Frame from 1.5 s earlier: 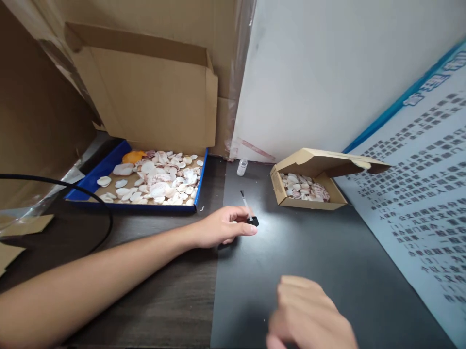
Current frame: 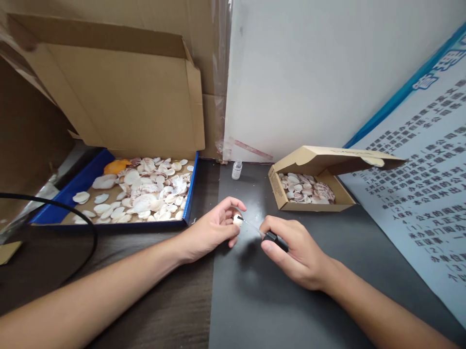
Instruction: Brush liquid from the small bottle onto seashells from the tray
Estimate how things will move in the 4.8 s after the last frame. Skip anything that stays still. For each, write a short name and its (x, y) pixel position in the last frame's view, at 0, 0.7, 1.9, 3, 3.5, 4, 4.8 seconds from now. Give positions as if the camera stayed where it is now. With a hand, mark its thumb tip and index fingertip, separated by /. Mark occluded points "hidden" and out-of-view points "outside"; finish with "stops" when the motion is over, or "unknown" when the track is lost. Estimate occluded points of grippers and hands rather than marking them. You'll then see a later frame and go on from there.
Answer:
left hand: (246, 228)/(242, 213) (249, 226)/(243, 219) (251, 223)/(243, 215) (250, 228)/(240, 222) stops
right hand: (259, 242)/(266, 248) (261, 241)/(270, 250) (264, 237)/(277, 247) (263, 236)/(280, 247) (261, 242)/(274, 251) (260, 239)/(278, 250) (258, 234)/(270, 243)

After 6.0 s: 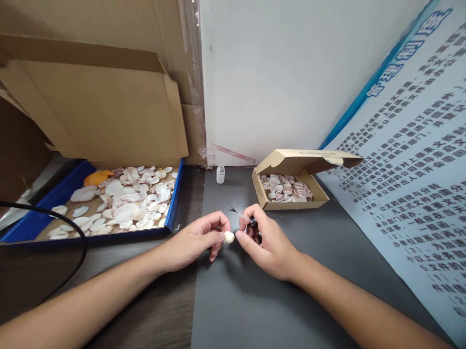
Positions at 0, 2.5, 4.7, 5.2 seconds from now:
brush applicator with black cap: (247, 220) (253, 225) (251, 231) (250, 232)
right hand: (237, 236)/(245, 230) (243, 232)/(251, 239) (241, 240)/(250, 246) (241, 241)/(251, 245)

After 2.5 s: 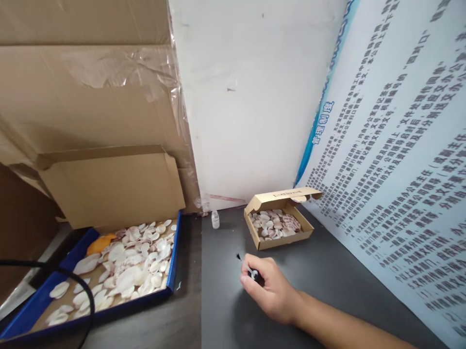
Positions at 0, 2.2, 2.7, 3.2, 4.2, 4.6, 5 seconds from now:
right hand: (241, 280)/(249, 286) (240, 289)/(250, 294) (240, 290)/(250, 293) (240, 281)/(250, 287) (241, 270)/(249, 276) unknown

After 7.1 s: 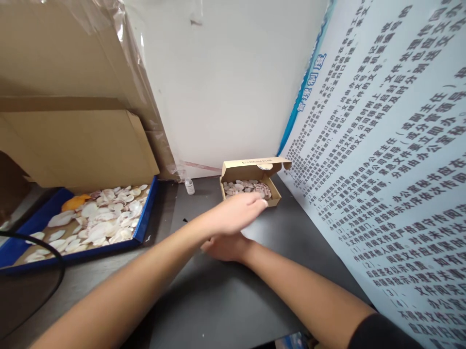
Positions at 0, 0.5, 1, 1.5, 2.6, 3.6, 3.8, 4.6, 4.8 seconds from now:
brush applicator with black cap: (204, 224) (205, 218) (198, 238) (202, 230) (200, 220) (198, 230) (202, 220) (194, 168) (191, 174)
pinkish-white seashell: (263, 203) (174, 229) (177, 241) (193, 255) (178, 220) (176, 223) (172, 223) (171, 235) (171, 237)
left hand: (264, 201)/(255, 213) (184, 230)/(177, 236) (181, 231)/(177, 240) (186, 269)/(196, 258) (181, 222)/(179, 224) (177, 224)/(172, 228) (173, 223)/(167, 229) (177, 227)/(168, 236) (177, 228)/(169, 236)
right hand: (197, 234)/(201, 233) (200, 224)/(209, 231) (196, 238)/(210, 245) (198, 228)/(213, 239) (193, 221)/(202, 230) (194, 229)/(206, 235) (199, 219)/(209, 226) (189, 170)/(193, 173) (187, 175)/(191, 176)

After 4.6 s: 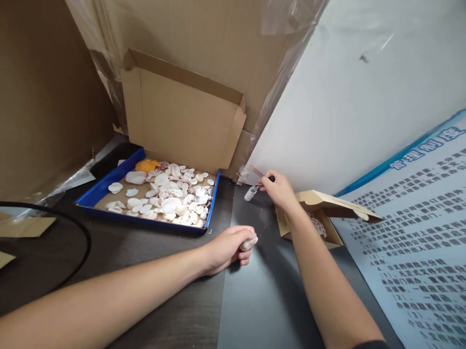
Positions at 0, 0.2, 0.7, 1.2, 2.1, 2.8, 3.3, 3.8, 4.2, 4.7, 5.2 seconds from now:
brush applicator with black cap: (267, 179) (261, 183) (260, 185) (261, 186) (267, 205) (267, 210) (261, 204) (264, 205) (271, 207) (271, 211) (277, 211)
small clear bottle: (250, 193) (250, 193) (250, 193) (250, 193) (256, 226) (255, 228) (252, 224) (249, 221) (254, 220) (255, 226) (259, 229)
left hand: (258, 238)/(246, 243) (258, 239)/(246, 243) (258, 240)/(245, 244) (257, 235)/(245, 241) (265, 233)/(258, 237) (262, 235)/(253, 242) unknown
right hand: (261, 179)/(264, 183) (256, 183)/(259, 185) (255, 184)/(259, 185) (256, 180)/(262, 186) (253, 201)/(263, 212) (255, 196)/(262, 213) (256, 191)/(261, 209) (260, 190)/(265, 208) (262, 193)/(271, 208) (264, 201)/(273, 213) (270, 195)/(285, 213)

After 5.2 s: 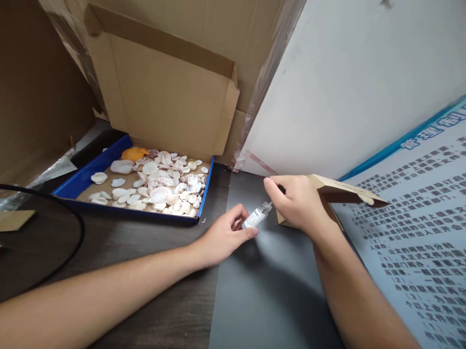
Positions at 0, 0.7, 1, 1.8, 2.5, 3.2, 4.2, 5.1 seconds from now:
brush applicator with black cap: (274, 198) (271, 200) (267, 199) (269, 193) (297, 183) (372, 170) (266, 230) (268, 227)
small clear bottle: (256, 217) (257, 221) (255, 219) (254, 213) (247, 202) (251, 180) (258, 184) (258, 184)
left hand: (261, 229)/(247, 226) (260, 231)/(252, 235) (256, 227)/(248, 235) (257, 223)/(251, 228) (253, 210)/(248, 209) (251, 190)/(243, 186) (252, 234)/(243, 237) (246, 224)/(238, 229)
right hand: (266, 180)/(283, 199) (257, 180)/(271, 198) (256, 175)/(269, 195) (261, 168)/(271, 190) (295, 158)/(308, 181) (365, 176)/(386, 184) (266, 230)/(266, 235) (267, 227)/(269, 237)

